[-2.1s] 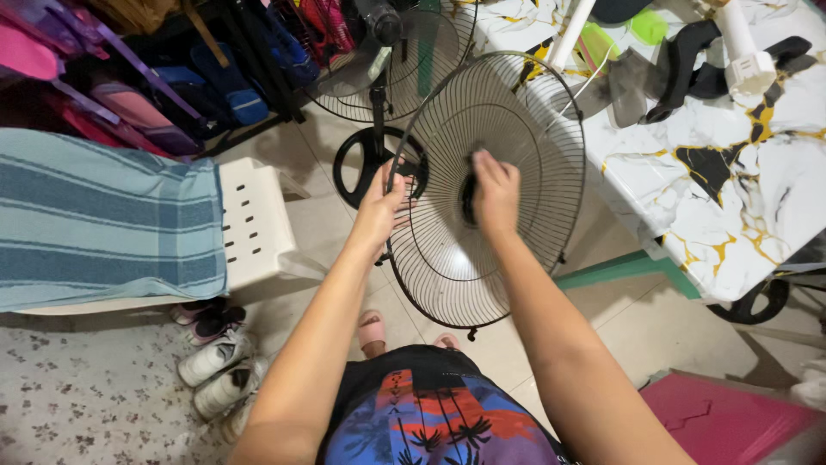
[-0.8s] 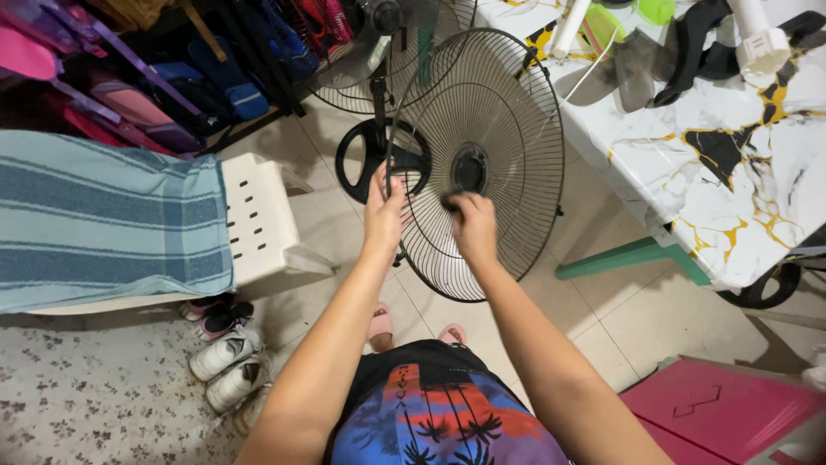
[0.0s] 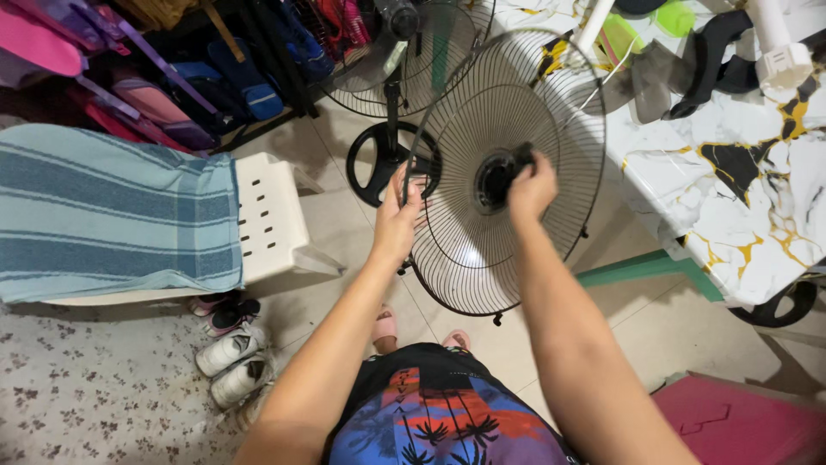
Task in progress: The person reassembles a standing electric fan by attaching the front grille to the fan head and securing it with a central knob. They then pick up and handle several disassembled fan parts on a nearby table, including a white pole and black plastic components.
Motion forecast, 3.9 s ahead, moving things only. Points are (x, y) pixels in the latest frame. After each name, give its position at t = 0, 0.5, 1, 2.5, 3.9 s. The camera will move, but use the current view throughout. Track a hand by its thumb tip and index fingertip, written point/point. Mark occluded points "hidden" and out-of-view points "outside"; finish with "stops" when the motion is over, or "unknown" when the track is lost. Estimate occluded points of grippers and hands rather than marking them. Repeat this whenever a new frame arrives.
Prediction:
black wire front fan grille: (503, 174) (468, 206) (467, 235) (475, 165) (486, 231)
black cleaning cloth: (521, 159) (488, 192) (519, 164) (538, 194) (563, 176)
left hand: (414, 184)/(411, 162) (483, 229)/(443, 171) (471, 193)/(455, 198) (365, 166)/(383, 181) (502, 162)/(492, 187)
right hand: (526, 164)/(529, 148) (481, 175)/(483, 163) (500, 177)/(530, 151) (536, 217)/(553, 188) (587, 166)/(582, 172)

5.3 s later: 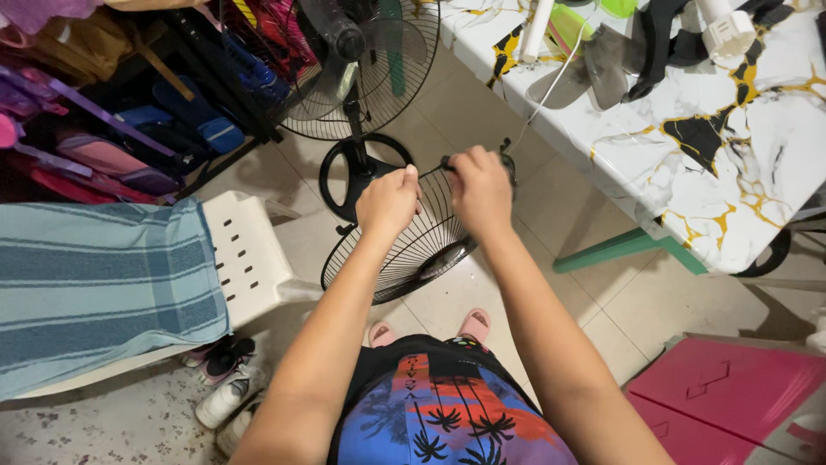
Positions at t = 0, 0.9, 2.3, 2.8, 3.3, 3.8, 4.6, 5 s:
black wire front fan grille: (413, 235) (439, 229) (474, 233) (436, 212) (449, 213) (475, 216) (487, 208) (481, 201)
black cleaning cloth: (503, 168) (537, 169) (479, 157) (558, 153) (484, 163) (565, 146) (630, 149) (664, 105)
left hand: (413, 164)/(418, 197) (388, 157)/(396, 196) (471, 185)/(460, 182) (465, 194)/(460, 190) (450, 176)/(449, 176) (427, 177)/(430, 182) (421, 128)/(423, 159) (371, 130)/(387, 168)
right hand: (451, 178)/(450, 166) (548, 166)/(555, 156) (493, 134)/(499, 140) (610, 125)/(602, 125) (478, 171)/(484, 163) (586, 116)/(592, 117) (669, 130)/(675, 131) (612, 127)/(599, 134)

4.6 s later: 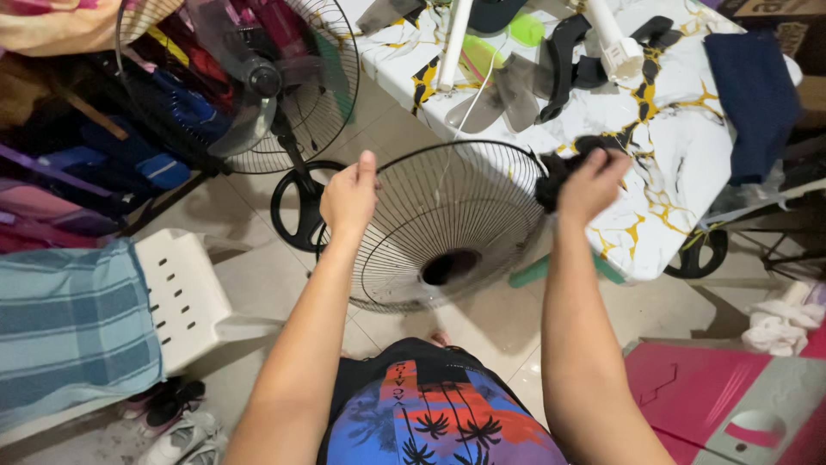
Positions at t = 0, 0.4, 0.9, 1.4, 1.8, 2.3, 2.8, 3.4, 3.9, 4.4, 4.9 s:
black wire front fan grille: (439, 229) (436, 222) (375, 204) (317, 215) (302, 139) (311, 58) (311, 56) (311, 58) (310, 61) (313, 63) (301, 58)
black cleaning cloth: (568, 168) (596, 127) stops
black standing fan: (268, 97) (268, 97) (268, 97) (268, 97) (268, 97) (268, 97) (268, 97) (268, 97) (268, 97) (268, 97) outside
left hand: (370, 154)/(376, 183) (323, 157)/(342, 192) (330, 171)/(333, 164) (222, 177)/(241, 191) (216, 107)/(216, 105) outside outside outside outside outside/(173, 7) outside/(179, 11)
right hand: (599, 150)/(605, 151) (552, 148)/(542, 154) (337, 161)/(361, 168) (371, 124)/(388, 100) (325, 48)/(348, 57) outside outside outside outside outside outside

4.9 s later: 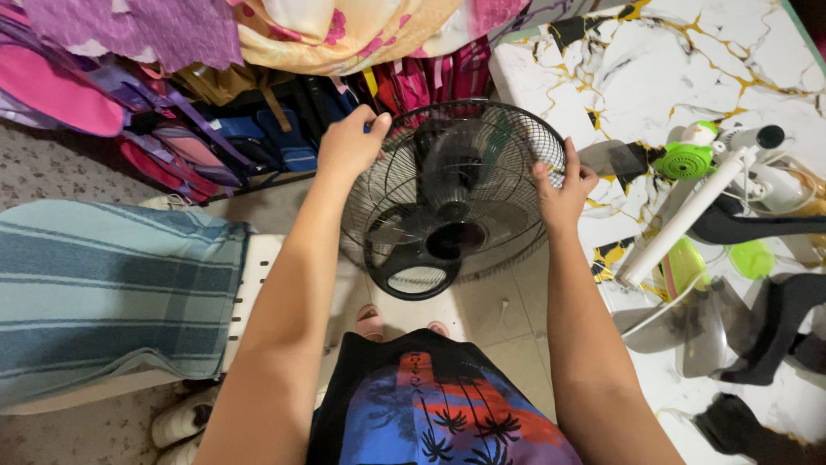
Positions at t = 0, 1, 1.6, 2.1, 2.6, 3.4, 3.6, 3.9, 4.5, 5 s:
black wire front fan grille: (453, 196) (461, 194) (463, 195) (432, 191) (444, 203) (435, 207) (439, 206) (438, 198) (435, 198) (441, 194)
black standing fan: (453, 203) (458, 201) (455, 206) (423, 202) (428, 212) (424, 216) (428, 214) stops
left hand: (388, 116)/(375, 128) (388, 139)/(388, 141) (375, 135)/(379, 134) (348, 110)/(352, 118) (306, 158)/(312, 157) (326, 169)/(333, 184) (326, 178)/(336, 186) (320, 176)/(335, 190) (320, 152)/(340, 193) (332, 164)/(355, 177)
right hand: (536, 165)/(573, 141) (554, 151)/(575, 132) (585, 154)/(573, 160) (548, 169)/(544, 173) (363, 150)/(387, 121) (378, 150)/(395, 128) (373, 147)/(392, 128) (371, 150)/(388, 127) (361, 155)/(386, 130) (370, 146)/(387, 130)

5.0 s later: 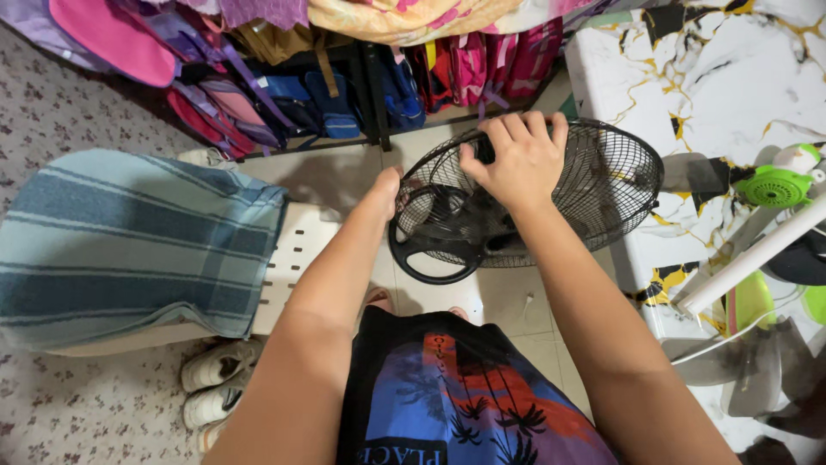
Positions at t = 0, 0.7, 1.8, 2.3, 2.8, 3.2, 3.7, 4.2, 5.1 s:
black wire front fan grille: (524, 199) (526, 197) (493, 181) (508, 190) (516, 194) (501, 184) (558, 183) (512, 186) (492, 171)
black standing fan: (506, 211) (508, 203) (490, 185) (507, 193) (506, 197) (500, 189) (547, 190) (505, 189) (495, 176)
left hand: (405, 150)/(427, 166) (524, 121)/(527, 100) (411, 103)/(413, 105) (443, 129)/(445, 117) (514, 99)/(499, 103) (408, 113)/(420, 112) (410, 174)/(415, 177) (519, 124)/(514, 106) (548, 103)/(555, 102)
right hand: (464, 143)/(486, 127) (539, 132)/(550, 105) (617, 137)/(617, 142) (645, 146)/(641, 148) (653, 186)/(636, 184) (630, 114)/(626, 123) (541, 94)/(559, 92) (593, 106)/(593, 113) (588, 129)/(592, 110)

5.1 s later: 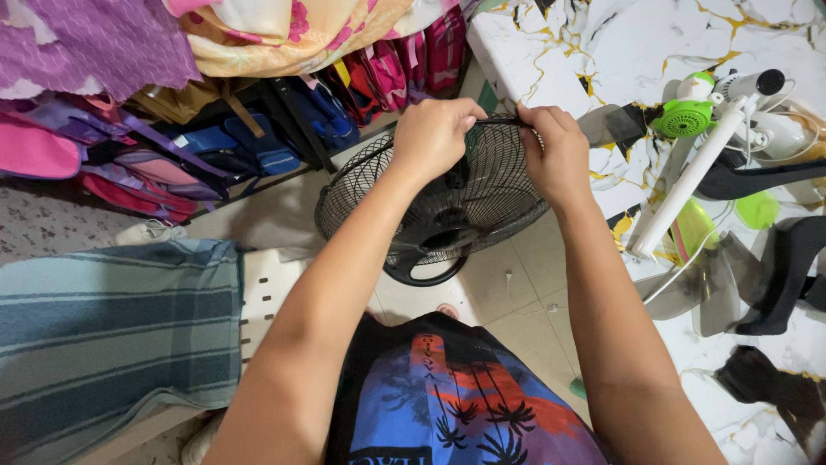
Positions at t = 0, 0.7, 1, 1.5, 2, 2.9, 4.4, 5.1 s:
black wire front fan grille: (441, 196) (442, 197) (442, 199) (447, 210) (436, 213) (420, 219) (528, 217) (506, 227)
black standing fan: (445, 200) (445, 208) (445, 209) (445, 213) (445, 203) (440, 216) (510, 212) (510, 230)
left hand: (476, 117)/(484, 114) (495, 179)/(486, 113) (500, 181)/(495, 126) (494, 177)/(494, 134) (483, 112)/(464, 110) (471, 107)/(439, 144) (418, 133)/(429, 117) (542, 144)/(537, 135)
right hand: (525, 131)/(522, 112) (505, 133)/(514, 118) (526, 72)/(523, 106) (520, 143)/(498, 134) (520, 145)/(507, 156) (491, 174)/(484, 186) (440, 160)/(436, 152) (585, 163)/(590, 150)

